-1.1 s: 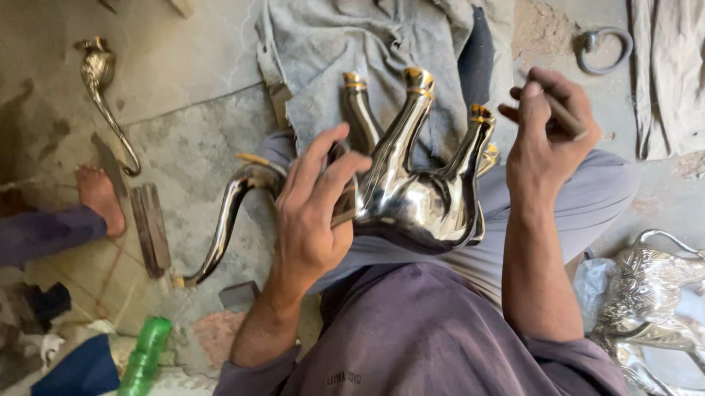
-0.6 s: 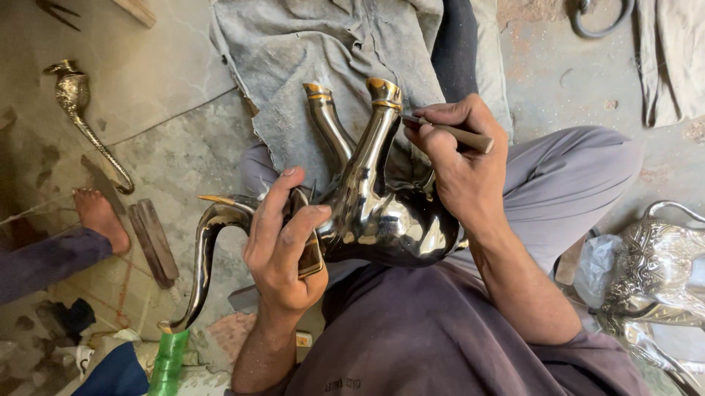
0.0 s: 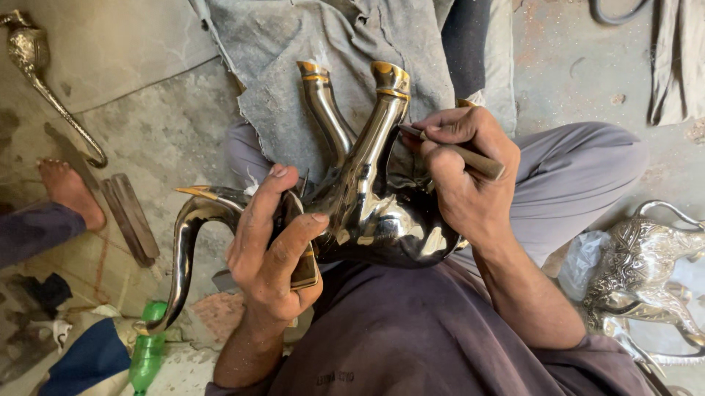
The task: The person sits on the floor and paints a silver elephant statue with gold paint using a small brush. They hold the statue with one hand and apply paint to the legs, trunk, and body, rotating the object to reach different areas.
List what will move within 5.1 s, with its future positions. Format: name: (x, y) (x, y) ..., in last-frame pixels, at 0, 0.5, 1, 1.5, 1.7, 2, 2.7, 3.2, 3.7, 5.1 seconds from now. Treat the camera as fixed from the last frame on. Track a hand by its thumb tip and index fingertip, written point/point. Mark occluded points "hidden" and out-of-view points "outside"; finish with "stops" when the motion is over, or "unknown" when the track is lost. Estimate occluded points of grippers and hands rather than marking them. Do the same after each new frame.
silver elephant statue with gold trim: (352, 218) (344, 210) (346, 216) (343, 221) (338, 225) (337, 227) (321, 142) (311, 135) (319, 126) hidden
thin brown brush-like tool: (455, 152) (454, 164) (451, 180) (456, 183) (458, 179) (473, 166) (473, 185) (439, 154) (443, 144) (497, 150)
left hand: (312, 234)/(318, 209) (328, 222)/(326, 202) (327, 218)/(328, 204) (349, 223)/(327, 202) (351, 216)/(322, 198) (349, 213)/(326, 193) (284, 73)/(286, 57) (289, 65)/(269, 44) (281, 59)/(271, 42) unknown
right hand: (437, 143)/(438, 141) (437, 155)/(440, 157) (430, 170)/(437, 171) (429, 174)/(438, 175) (433, 172)/(440, 175) (446, 159)/(455, 162) (455, 175)/(459, 169) (420, 143)/(425, 141) (420, 139)/(424, 139) (475, 136)/(478, 137)

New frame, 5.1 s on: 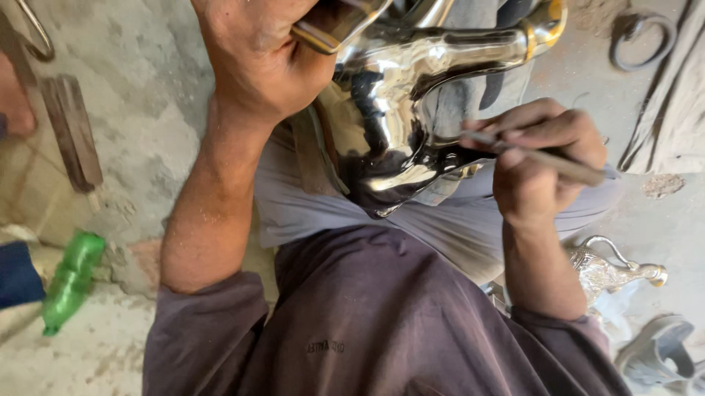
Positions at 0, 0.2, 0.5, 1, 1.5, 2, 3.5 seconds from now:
silver elephant statue with gold trim: hidden (377, 93) (382, 105) (355, 139) (363, 123) (371, 117) (379, 129)
thin brown brush-like tool: (534, 157) (595, 196) (577, 256) (569, 183) (558, 191) (562, 193) (545, 204)
right hand: (516, 137)/(519, 139) (585, 184)/(593, 179) (568, 243)/(578, 238) (546, 178)/(550, 168) (531, 180)/(537, 177) (531, 176)/(537, 175) (522, 194)/(527, 188)

